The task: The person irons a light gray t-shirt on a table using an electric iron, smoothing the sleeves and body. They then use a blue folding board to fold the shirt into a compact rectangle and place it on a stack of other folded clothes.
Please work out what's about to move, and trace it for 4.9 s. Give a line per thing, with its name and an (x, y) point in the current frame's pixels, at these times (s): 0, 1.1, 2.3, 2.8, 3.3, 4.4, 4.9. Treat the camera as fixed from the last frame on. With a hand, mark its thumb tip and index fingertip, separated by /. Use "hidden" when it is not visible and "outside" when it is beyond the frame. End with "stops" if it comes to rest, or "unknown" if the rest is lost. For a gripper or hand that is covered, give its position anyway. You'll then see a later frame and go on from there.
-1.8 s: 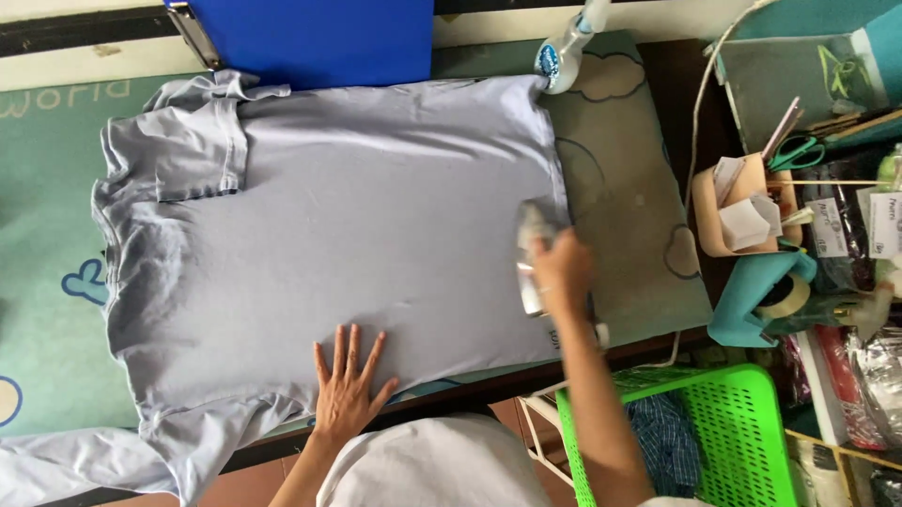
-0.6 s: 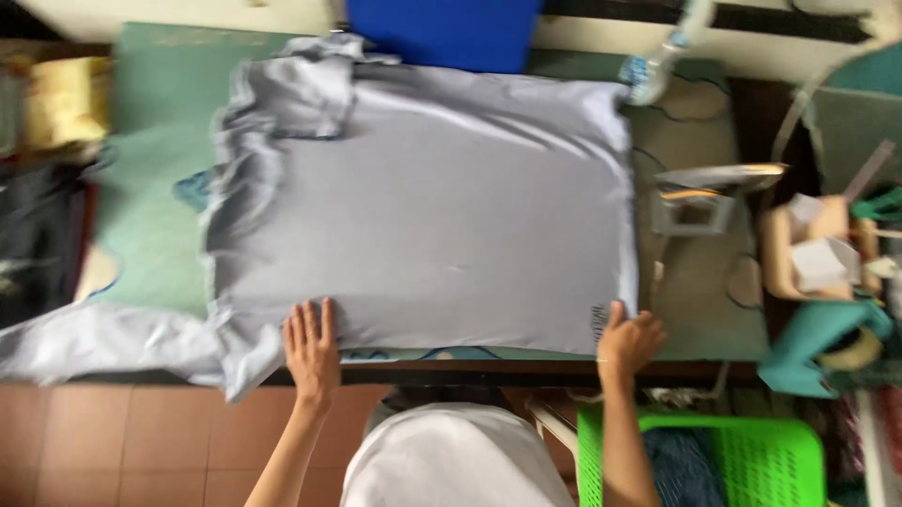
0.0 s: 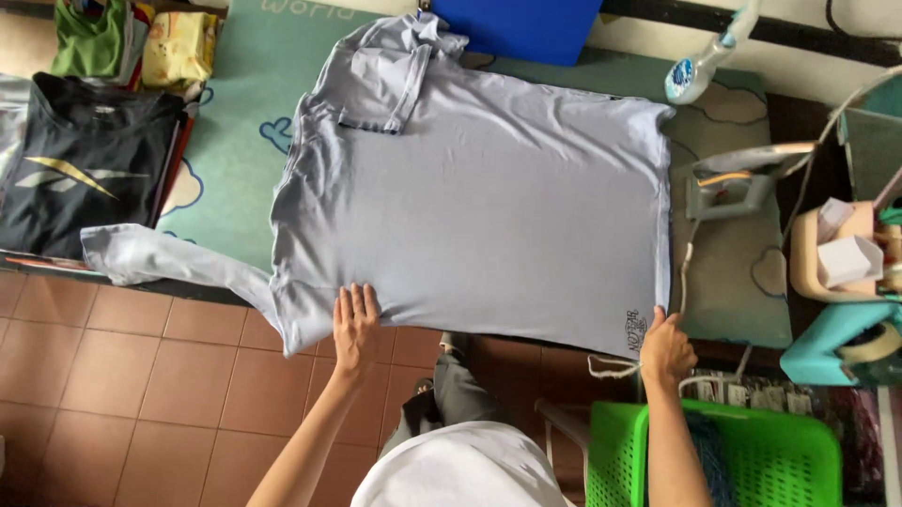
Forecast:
electric iron: (736, 182) (742, 168) (615, 179) (609, 169) (637, 166) (530, 126) (655, 158)
light gray long-sleeved t-shirt: (472, 211) (450, 224) (450, 224) (439, 221) (453, 205) (466, 207) (466, 207)
left hand: (361, 308)/(367, 287) (528, 258)/(520, 223) (526, 154)/(533, 131) (553, 130)/(551, 133) (559, 123)/(559, 121) (476, 199)/(451, 173) (544, 148)/(532, 113)
right hand: (657, 308)/(671, 324) (734, 181)/(761, 188) (611, 160)/(626, 176) (596, 153)/(615, 166) (630, 148)/(651, 166) (513, 112)/(532, 113) (658, 133)/(670, 147)

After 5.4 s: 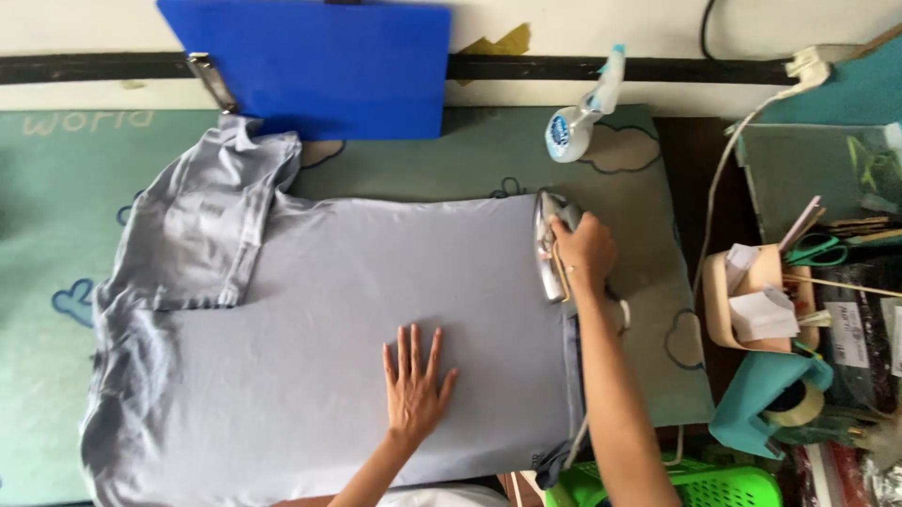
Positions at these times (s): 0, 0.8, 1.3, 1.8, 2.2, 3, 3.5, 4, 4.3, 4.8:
electric iron: (558, 246) (345, 288) (494, 325) (420, 244) (302, 303) (204, 250) (184, 262) (169, 250) (162, 241) (121, 264)
light gray long-sleeved t-shirt: (338, 338) (338, 338) (338, 338) (338, 338) (346, 346) (360, 354) (330, 352) (320, 354) stops
left hand: (456, 371)/(438, 330) (244, 384)/(208, 357) (309, 396)/(301, 354) (282, 337)/(277, 308) (210, 287)/(209, 278) (153, 265)/(144, 273) (140, 300)/(120, 292) (109, 290)/(108, 299) (101, 295)/(103, 301) (101, 306)/(109, 320)
right hand: (553, 218)/(578, 233) (322, 265)/(355, 264) (491, 296)/(516, 315) (406, 233)/(437, 231) (286, 327)/(299, 304) (175, 247)/(213, 233) (154, 256)/(190, 241) (139, 242)/(180, 231) (130, 229)/(167, 219) (87, 263)/(132, 248)

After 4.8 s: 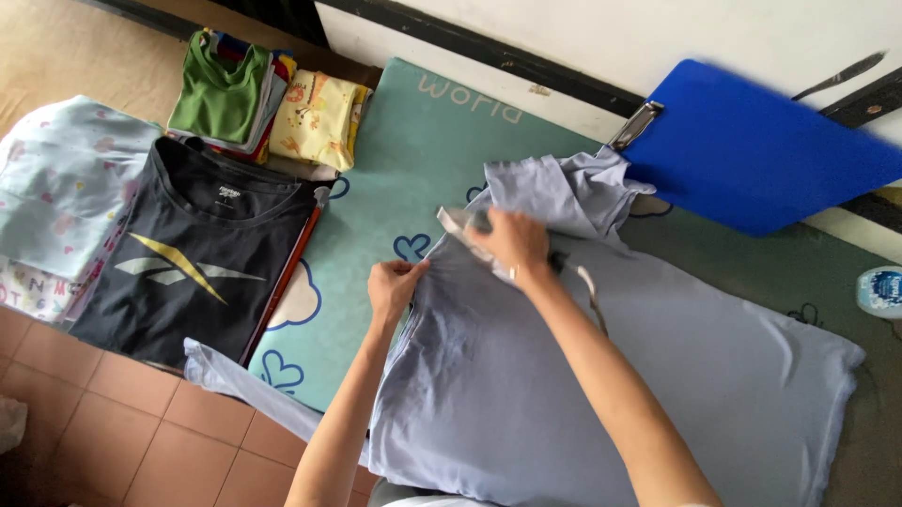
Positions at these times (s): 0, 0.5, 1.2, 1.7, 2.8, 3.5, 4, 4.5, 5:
electric iron: (485, 242) (505, 311) (461, 395) (452, 428) (681, 346) (885, 405) outside outside outside
light gray long-sleeved t-shirt: (599, 394) (601, 390) (600, 394) (607, 396) (626, 391) stops
blue clipboard: (754, 148) (754, 148) (754, 148) (754, 148) (754, 148) (754, 148) (754, 148) (754, 148) (783, 164)
left hand: (429, 262)/(419, 274) (438, 282)/(421, 289) (418, 283)/(414, 287) (380, 396)/(365, 383) (626, 458)/(633, 413) (721, 502)/(741, 460) (714, 427)/(722, 387) (635, 214)/(622, 182) (663, 150)/(645, 120)
right hand: (467, 232)/(494, 231) (491, 293)/(520, 299) (445, 391)/(473, 398) (423, 424)/(450, 420) (686, 318)/(697, 333) outside outside (771, 277)/(794, 271) (806, 237)/(823, 232)

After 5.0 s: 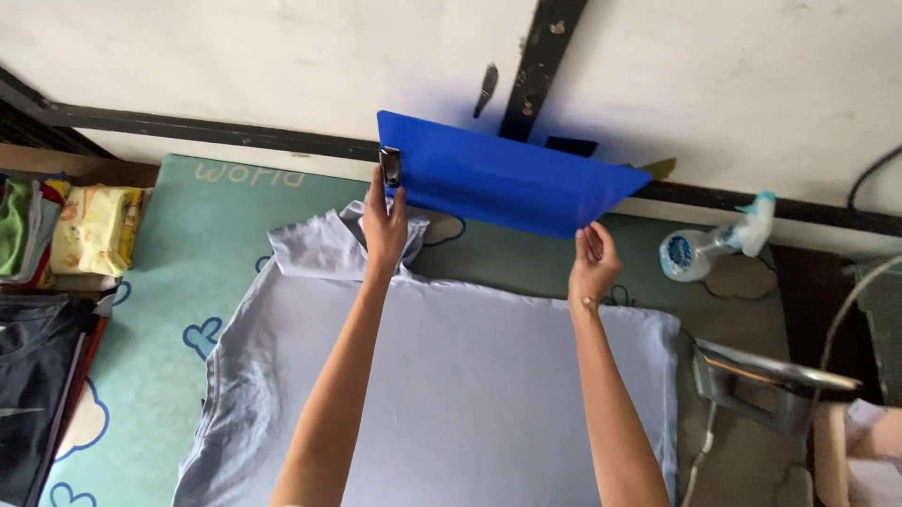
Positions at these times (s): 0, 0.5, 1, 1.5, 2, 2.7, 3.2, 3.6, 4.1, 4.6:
light gray long-sleeved t-shirt: (437, 401) (437, 401) (437, 401) (418, 459) (405, 458) (402, 466) (419, 439) (417, 437) (430, 452) (421, 476)
blue clipboard: (505, 176) (503, 351) (362, 413) (324, 423) (322, 413) (315, 387) stops
left hand: (400, 189)/(377, 165) (382, 358)/(365, 333) (247, 428)/(244, 405) (205, 460)/(195, 453) (197, 466)/(191, 461) (190, 468)/(187, 461) (217, 490)/(201, 490) outside outside outside
right hand: (580, 231)/(594, 222) (586, 418)/(590, 412) (451, 449)/(457, 447) (348, 493)/(376, 441) (328, 493)/(368, 440) (326, 488)/(360, 439) outside outside outside outside

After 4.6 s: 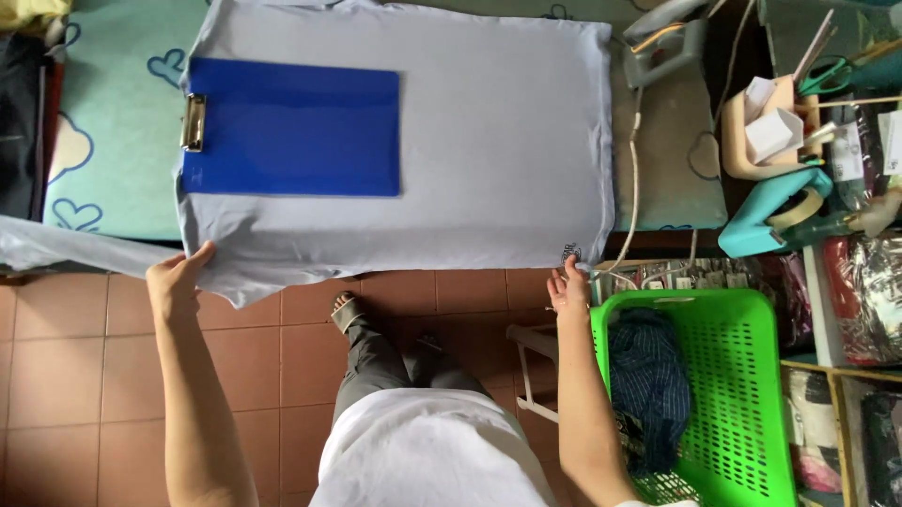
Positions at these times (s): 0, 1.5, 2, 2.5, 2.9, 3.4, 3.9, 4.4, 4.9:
light gray long-sleeved t-shirt: (399, 144) (394, 97) (392, 97) (398, 84) (401, 74) (401, 74) (401, 74) (394, 87) (401, 77)
left hand: (213, 243)/(207, 261) (250, 160)/(236, 140) (306, 136)/(307, 136) (342, 115)/(338, 104) (437, 164)/(437, 125) (440, 163)/(445, 126) (459, 171)/(467, 135) (497, 176)/(513, 147) (554, 182)/(571, 139)
right hand: (573, 253)/(570, 262) (597, 155)/(607, 177) (589, 146)/(592, 165) (581, 129)/(594, 138) (567, 109)/(574, 86) (486, 118)/(491, 99) (581, 126)/(587, 109) (573, 112)/(578, 97) (586, 137)/(600, 115)

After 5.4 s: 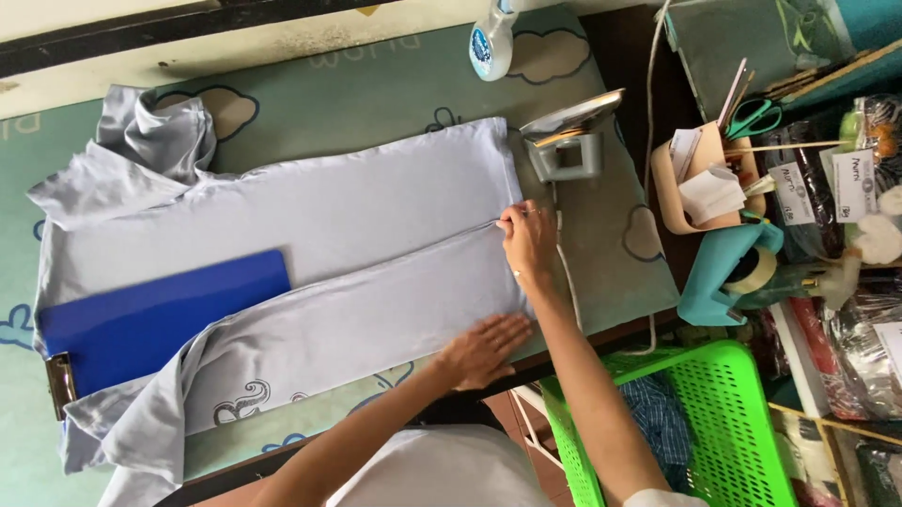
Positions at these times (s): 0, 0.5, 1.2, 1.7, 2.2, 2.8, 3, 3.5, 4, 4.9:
light gray long-sleeved t-shirt: (293, 273) (295, 277) (295, 277) (277, 298) (249, 312) (249, 306) (274, 295) (241, 306) (270, 296) (277, 290)
left hand: (518, 372)/(532, 330) (422, 329)/(421, 297) (272, 389)/(260, 367) (199, 476)/(152, 458) (46, 357)/(62, 353) (92, 423)/(84, 413) (149, 427)/(140, 431) (131, 423)/(113, 416) (116, 379)/(92, 383) (77, 410)/(76, 402)
right hand: (500, 220)/(506, 222) (472, 281)/(475, 249) (457, 279)/(473, 251) (179, 360)/(210, 358) (157, 366)/(185, 378) (107, 335)/(153, 286) (149, 303)/(184, 275) (215, 338)/(217, 323) (239, 120)/(220, 111) (449, 326)/(467, 314)

